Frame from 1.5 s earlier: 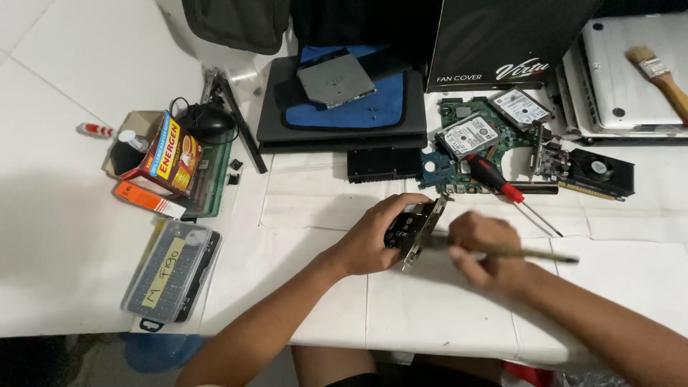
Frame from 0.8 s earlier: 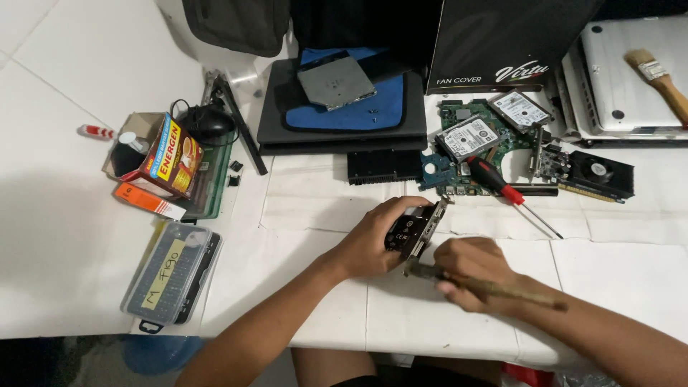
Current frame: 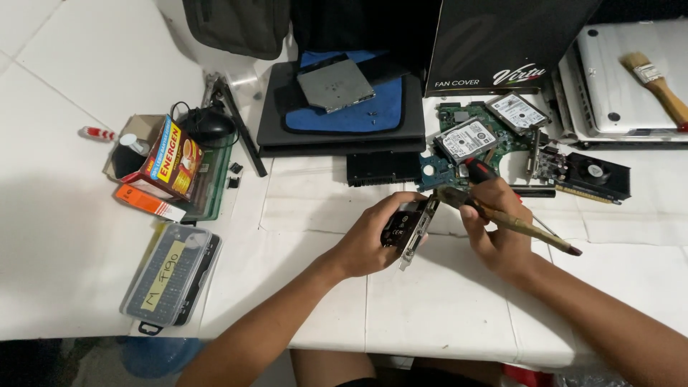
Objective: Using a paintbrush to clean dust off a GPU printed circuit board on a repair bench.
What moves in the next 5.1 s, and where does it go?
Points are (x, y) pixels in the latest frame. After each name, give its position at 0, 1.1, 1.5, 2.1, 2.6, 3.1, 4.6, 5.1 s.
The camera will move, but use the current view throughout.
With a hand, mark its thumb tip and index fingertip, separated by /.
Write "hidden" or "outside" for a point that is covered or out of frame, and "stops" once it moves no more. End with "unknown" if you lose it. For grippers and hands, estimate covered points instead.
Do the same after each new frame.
long thin wooden paintbrush: (507, 221) (483, 283) (492, 269) (502, 232) (508, 218) (509, 215) (492, 256) (492, 270)
right hand: (467, 204)/(471, 200) (436, 282)/(438, 283) (445, 266)/(447, 266) (456, 229)/(455, 231) (464, 215)/(462, 216) (467, 209)/(461, 214) (451, 249)/(451, 251) (448, 259)/(447, 256)

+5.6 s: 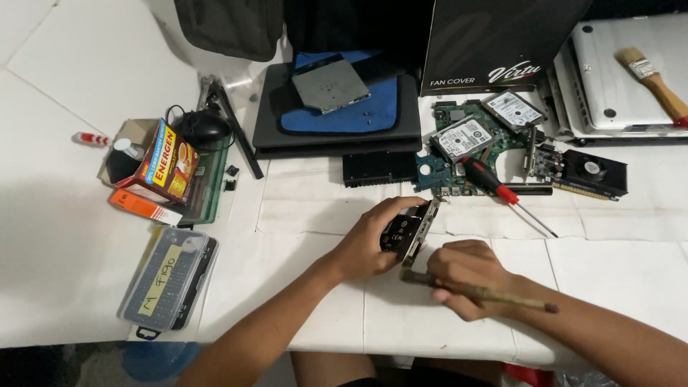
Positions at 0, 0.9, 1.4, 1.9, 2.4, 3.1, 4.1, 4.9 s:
long thin wooden paintbrush: (479, 291) (485, 282) (482, 302) (487, 275) (494, 250) (488, 262) (504, 212) (504, 208)
right hand: (433, 291)/(435, 288) (443, 278)/(440, 274) (435, 293)/(436, 289) (441, 274)/(442, 276) (448, 244)/(454, 256) (441, 254)/(440, 255) (459, 205)/(459, 208) (462, 201)/(459, 206)

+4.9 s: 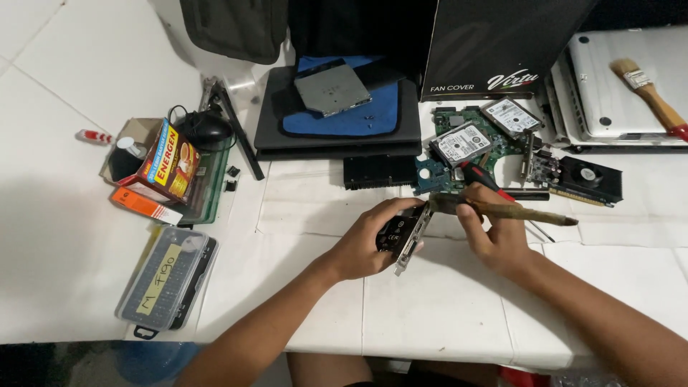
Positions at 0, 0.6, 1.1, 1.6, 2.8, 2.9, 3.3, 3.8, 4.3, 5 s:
long thin wooden paintbrush: (503, 211) (487, 265) (495, 232) (507, 213) (505, 218) (503, 231) (497, 235) (504, 215) (502, 230) (500, 225)
left hand: (419, 251)/(428, 201) (413, 251)/(428, 202) (417, 251)/(427, 201) (420, 253)/(429, 203) (424, 282)/(422, 196) (432, 284)/(428, 198) (430, 280)/(429, 198) (428, 281)/(426, 200) stops
right hand: (461, 204)/(459, 209) (441, 254)/(440, 253) (447, 229)/(447, 230) (463, 206)/(462, 203) (463, 207)/(463, 205) (459, 214)/(460, 210) (457, 217)/(460, 210) (462, 201)/(460, 197) (459, 217)/(458, 203) (456, 221)/(452, 210)

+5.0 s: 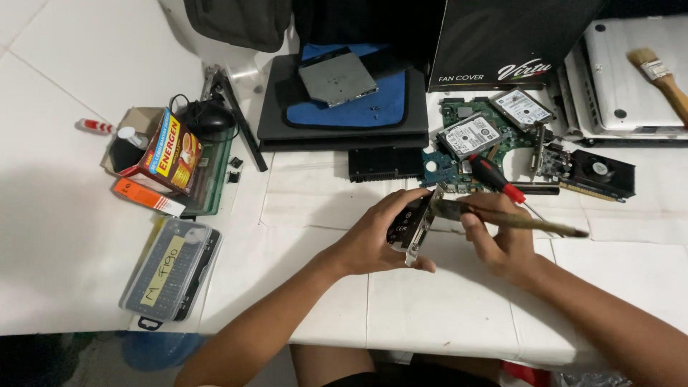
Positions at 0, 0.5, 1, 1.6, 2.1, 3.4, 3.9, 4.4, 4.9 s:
small black graphics card with metal bracket: (414, 225) (416, 225) (416, 227) (416, 225) (405, 210) (411, 217) stops
long thin wooden paintbrush: (510, 220) (507, 236) (508, 246) (507, 247) (487, 287) (496, 272) (507, 234) (513, 227) (503, 228)
left hand: (433, 273)/(433, 190) (433, 276)/(436, 193) (435, 271)/(438, 193) (433, 272)/(437, 191) (425, 228)/(419, 182) (403, 238)/(429, 184) (401, 241)/(433, 191) stops
right hand: (464, 215)/(460, 204) (463, 222)/(459, 219) (461, 232)/(457, 229) (458, 237)/(453, 240) (443, 280)/(446, 281) (454, 259)/(446, 257) (462, 224)/(458, 231) (468, 214)/(461, 218) (458, 225)/(455, 235)

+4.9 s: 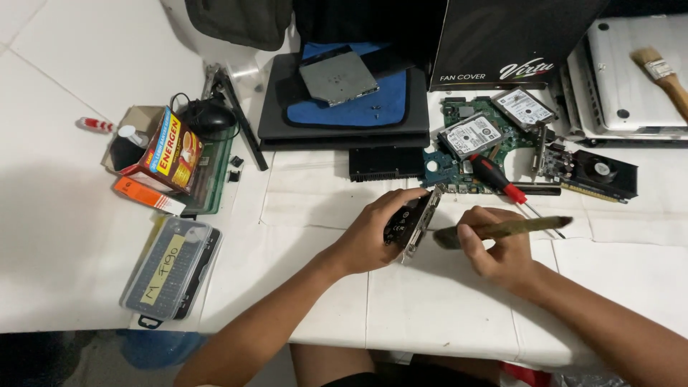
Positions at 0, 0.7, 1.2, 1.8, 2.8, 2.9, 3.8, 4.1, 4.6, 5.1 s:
small black graphics card with metal bracket: (412, 223) (413, 229) (401, 199) (410, 221) (415, 228) (416, 226) (418, 229) (420, 232) (419, 235) (418, 237)
long thin wooden paintbrush: (503, 229) (512, 209) (525, 202) (513, 210) (497, 194) (463, 220) (437, 264) (457, 214) (439, 256) (452, 224)
left hand: (400, 238)/(432, 190) (406, 240)/(435, 194) (419, 237)/(407, 160) (414, 219)/(407, 177) (413, 214)/(422, 194) (419, 216)/(427, 193) (411, 215)/(420, 202) (412, 202)/(430, 193) (402, 220)/(417, 206) (404, 211)/(420, 204)
right hand: (459, 225)/(455, 235) (472, 197)/(464, 207) (501, 187)/(485, 178) (484, 195)/(469, 186) (453, 192)/(461, 178) (433, 226)/(444, 218) (411, 267)/(421, 258) (432, 220)/(441, 215) (410, 260)/(424, 255) (429, 228)/(440, 226)

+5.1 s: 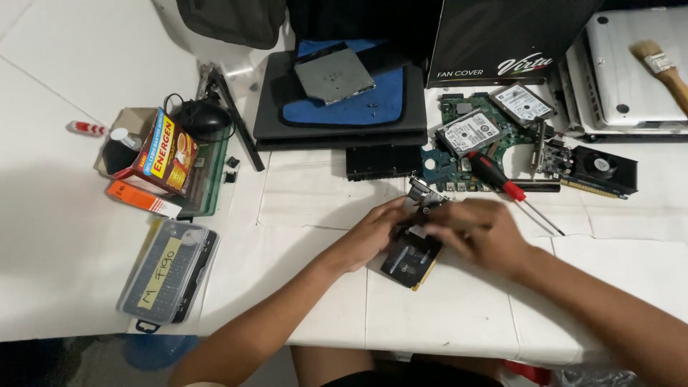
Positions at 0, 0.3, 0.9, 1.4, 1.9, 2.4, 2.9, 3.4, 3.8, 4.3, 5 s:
long thin wooden paintbrush: (451, 224) (432, 274) (463, 216) (433, 264) (434, 261) (469, 196) (452, 229) (471, 199) (461, 211) (441, 258) (462, 226)
left hand: (403, 211)/(419, 203) (403, 212)/(413, 204) (423, 200)/(413, 184) (399, 206)/(402, 193) (400, 212)/(407, 200) (418, 234)/(433, 207) (415, 230)/(432, 209) (414, 225)/(430, 208) (410, 220)/(420, 193) (395, 223)/(401, 196) (416, 257)/(415, 208)
right hand: (428, 228)/(439, 225) (405, 275)/(410, 266) (441, 221)/(449, 217) (410, 271)/(414, 261) (409, 269)/(417, 261) (442, 201)/(451, 198) (425, 235)/(436, 232) (446, 203)/(448, 199) (435, 216)/(450, 219) (415, 266)/(422, 257) (439, 229)/(443, 223)

